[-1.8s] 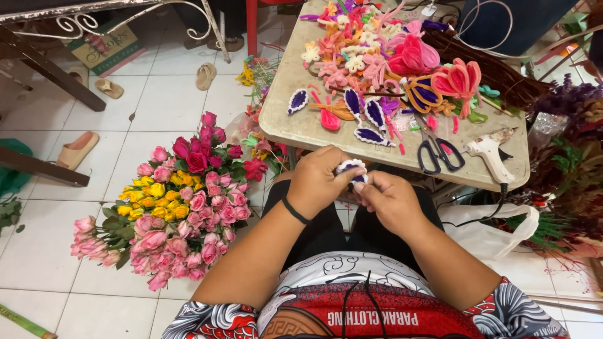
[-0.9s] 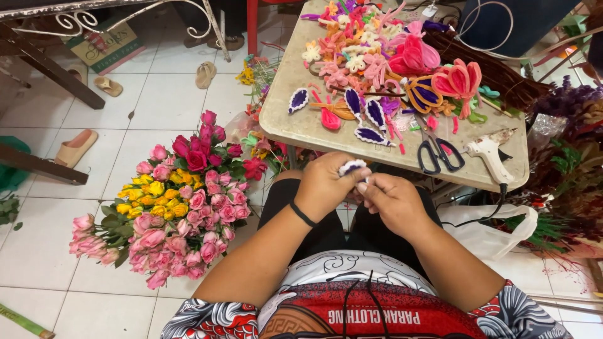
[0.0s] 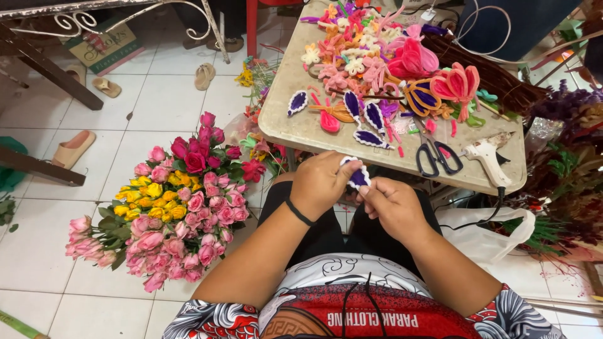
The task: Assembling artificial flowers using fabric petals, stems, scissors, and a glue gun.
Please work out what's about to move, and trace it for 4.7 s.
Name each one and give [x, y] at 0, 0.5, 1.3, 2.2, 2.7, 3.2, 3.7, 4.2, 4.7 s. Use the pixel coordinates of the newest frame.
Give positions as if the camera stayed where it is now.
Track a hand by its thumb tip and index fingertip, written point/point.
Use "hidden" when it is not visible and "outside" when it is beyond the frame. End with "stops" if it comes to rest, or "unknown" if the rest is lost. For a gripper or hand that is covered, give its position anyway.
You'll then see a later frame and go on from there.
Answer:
purple petal with white edging: [356, 175] [354, 169] [355, 173] [348, 171] [336, 164] [335, 164] [335, 160] [337, 164] [352, 177]
black-handled scissors: [431, 147] [431, 147] [431, 147] [431, 147] [431, 147] [438, 144] [450, 181] [380, 219] [386, 214]
left hand: [358, 160]/[349, 172] [369, 177]/[359, 175] [367, 167]/[364, 162] [364, 176]/[358, 167] [351, 169]/[348, 167] [347, 169]/[350, 160] [351, 163]/[350, 155] [357, 162]/[347, 151] [374, 179]/[365, 166]
right hand: [363, 188]/[361, 204] [371, 183]/[365, 195] [367, 188]/[363, 202] [376, 183]/[373, 189] [406, 160]/[401, 158] [443, 161]/[454, 141] [440, 210]/[452, 171] [364, 237]/[375, 200] [372, 228]/[378, 200]

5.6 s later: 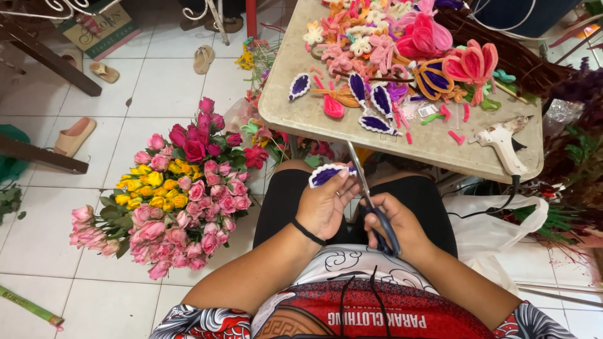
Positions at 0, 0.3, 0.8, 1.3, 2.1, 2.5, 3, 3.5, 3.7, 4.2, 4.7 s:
purple petal with white edging: [327, 175] [319, 166] [280, 90] [288, 78] [290, 83] stops
purple petal with white edging: [376, 124] [376, 124] [376, 124] [376, 124] [376, 124] [376, 124] [386, 116] [365, 150] [362, 156] [368, 165] [373, 173]
black-handled scissors: [372, 207] [422, 155] [432, 136] [440, 138] [442, 144] stops
left hand: [347, 172]/[344, 168] [329, 163]/[333, 159] [285, 101]/[276, 95] [278, 88]/[276, 80] [368, 209]/[374, 203] [354, 212]/[361, 206] [357, 199]/[363, 193] [377, 163]/[370, 153] [372, 164]/[367, 158] [369, 163]/[375, 154] [377, 170]/[372, 169]
right hand: [370, 215]/[366, 203] [416, 174]/[436, 152] [435, 153]/[446, 133] [441, 162]/[451, 143] [389, 157]/[391, 136] [382, 151]/[393, 126] [396, 136]/[400, 134] [380, 169]/[376, 178] [369, 176]/[367, 182] [370, 181]/[370, 195] [377, 179]/[379, 183]

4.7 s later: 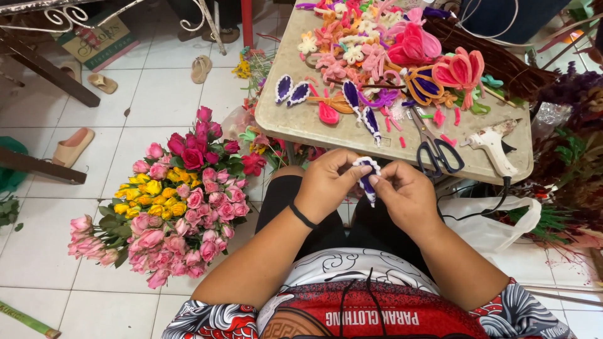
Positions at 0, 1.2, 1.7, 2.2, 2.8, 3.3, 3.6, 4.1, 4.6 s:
left hand: [371, 170]/[367, 170] [365, 174]/[362, 168] [369, 172]/[368, 168] [375, 180]/[366, 167] [376, 179]/[367, 157] [365, 158]/[361, 169] [374, 178]/[364, 161] [367, 165]/[363, 171] [360, 159]/[364, 159]
right hand: [372, 180]/[375, 184] [371, 182]/[370, 183] [372, 183]/[367, 194] [375, 182]/[366, 186] [377, 183]/[369, 187] [375, 183]/[368, 191] [376, 179]/[368, 188] [372, 186]/[365, 194] [369, 187]/[364, 194]

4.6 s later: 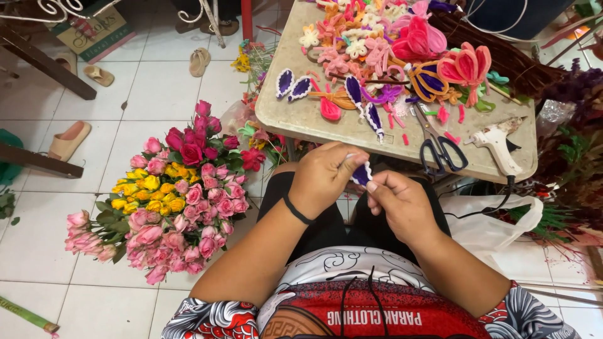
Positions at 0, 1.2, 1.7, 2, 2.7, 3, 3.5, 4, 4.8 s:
purple petal with white edging: [361, 172] [360, 157] [353, 153] [356, 154] [333, 149] [327, 145] [316, 143] [321, 146] [341, 160]
black-handled scissors: [433, 141] [433, 141] [433, 141] [433, 141] [431, 138] [439, 140] [410, 201] [384, 209] [387, 207]
left hand: [363, 156]/[367, 156] [366, 160]/[361, 163] [360, 157]/[356, 159] [370, 169]/[365, 162] [354, 154]/[349, 152] [346, 151]/[350, 144] [339, 141]/[335, 135] [345, 144]/[334, 137] [371, 161]/[357, 152]
right hand: [372, 184]/[366, 191] [374, 176]/[366, 189] [373, 177]/[364, 188] [373, 176]/[370, 188] [437, 157]/[445, 131] [442, 159]/[452, 134] [398, 212]/[398, 190] [368, 217]/[370, 194] [372, 214]/[372, 191]

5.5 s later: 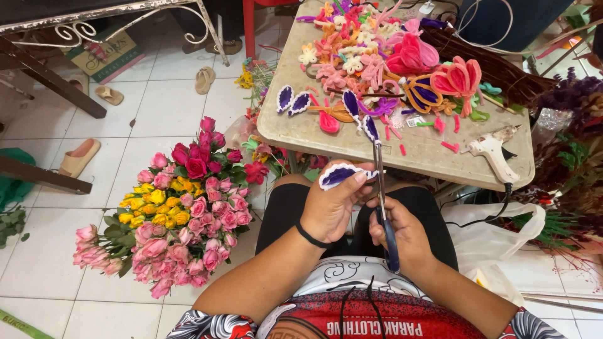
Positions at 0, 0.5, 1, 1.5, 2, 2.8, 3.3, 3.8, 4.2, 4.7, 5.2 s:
purple petal with white edging: [339, 175] [334, 173] [309, 164] [272, 124] [288, 96] [296, 95] stops
purple petal with white edging: [370, 129] [370, 129] [370, 129] [370, 129] [370, 129] [364, 125] [396, 147] [365, 182] stops
black-handled scissors: [384, 217] [379, 211] [413, 180] [436, 150] [432, 141] [430, 136] [434, 145] stops
left hand: [367, 175]/[355, 168] [352, 174]/[359, 166] [325, 173]/[330, 170] [277, 140]/[281, 140] [277, 106]/[272, 98] [372, 149]/[379, 145] [389, 182]/[395, 171] [375, 192]/[367, 164] [368, 178]/[371, 171] [368, 176]/[370, 167] [363, 177]/[364, 171]
right hand: [371, 227]/[370, 206] [370, 223]/[366, 208] [402, 198]/[415, 184] [447, 169]/[455, 146] [441, 156]/[446, 139] [428, 161]/[432, 147] [401, 167]/[389, 162] [370, 187]/[370, 199] [369, 188]/[366, 193] [381, 176]/[379, 176] [380, 180]/[373, 176]

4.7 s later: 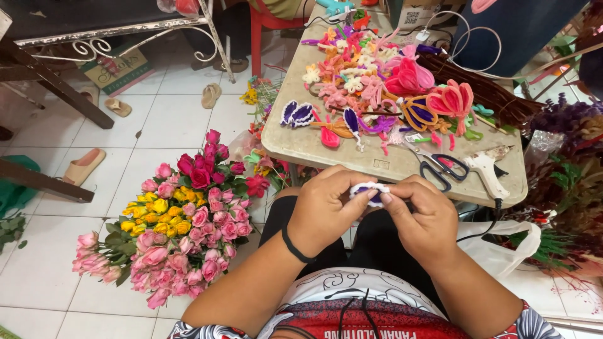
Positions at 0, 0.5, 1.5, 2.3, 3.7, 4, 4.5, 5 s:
purple petal with white edging: [369, 193] [368, 193] [366, 192] [364, 194] [361, 198] [359, 201] [363, 198] [358, 201]
left hand: [370, 191]/[373, 182] [366, 192]/[366, 186] [373, 191]/[370, 186] [361, 186]/[367, 171] [376, 204]/[372, 189] [368, 196]/[367, 183] [373, 198]/[375, 185] [373, 199]/[374, 191]
right hand: [383, 192]/[381, 192] [382, 195]/[375, 191] [379, 203]/[371, 209] [377, 206]/[370, 212] [380, 214]/[373, 218] [372, 218]/[370, 228] stops

